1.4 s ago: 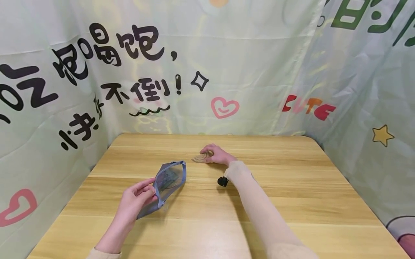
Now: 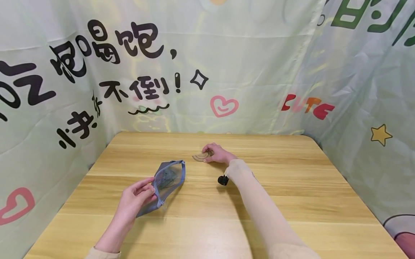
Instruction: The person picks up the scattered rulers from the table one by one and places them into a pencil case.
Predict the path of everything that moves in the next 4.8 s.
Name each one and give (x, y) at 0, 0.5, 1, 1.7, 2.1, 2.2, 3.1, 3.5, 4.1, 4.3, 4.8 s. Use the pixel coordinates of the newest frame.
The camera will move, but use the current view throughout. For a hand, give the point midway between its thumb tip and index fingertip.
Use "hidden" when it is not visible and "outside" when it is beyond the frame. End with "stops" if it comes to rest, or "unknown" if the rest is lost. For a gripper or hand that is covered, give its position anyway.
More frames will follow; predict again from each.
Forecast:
clear plastic protractor: (201, 156) (202, 157) (205, 158) (206, 157) (208, 158) (207, 158) (208, 160) (208, 161) (208, 164) stops
right hand: (206, 157) (207, 158) (208, 160) (208, 159) (210, 159) (210, 159) (214, 161) (215, 162) (217, 164) (216, 164) (215, 168)

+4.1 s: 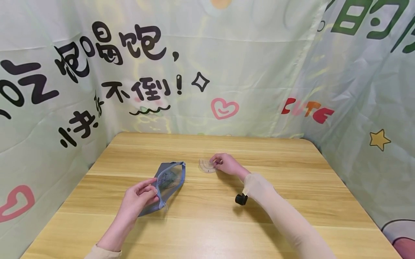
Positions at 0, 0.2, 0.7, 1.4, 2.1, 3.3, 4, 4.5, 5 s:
clear plastic protractor: (207, 165) (207, 165) (206, 166) (203, 169) (199, 170) (188, 176) (179, 177) (174, 177) (170, 177)
right hand: (217, 166) (216, 166) (215, 170) (212, 173) (207, 174) (195, 179) (188, 179) (183, 179) (179, 179)

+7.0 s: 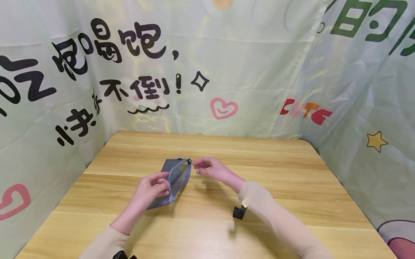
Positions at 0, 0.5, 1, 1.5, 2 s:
blue mesh pencil case: (171, 182) (180, 177) (187, 179) (190, 182) (196, 185)
left hand: (171, 180) (185, 177) (196, 184) (205, 189) (212, 194)
right hand: (198, 169) (213, 167) (218, 169) (222, 170) (232, 164)

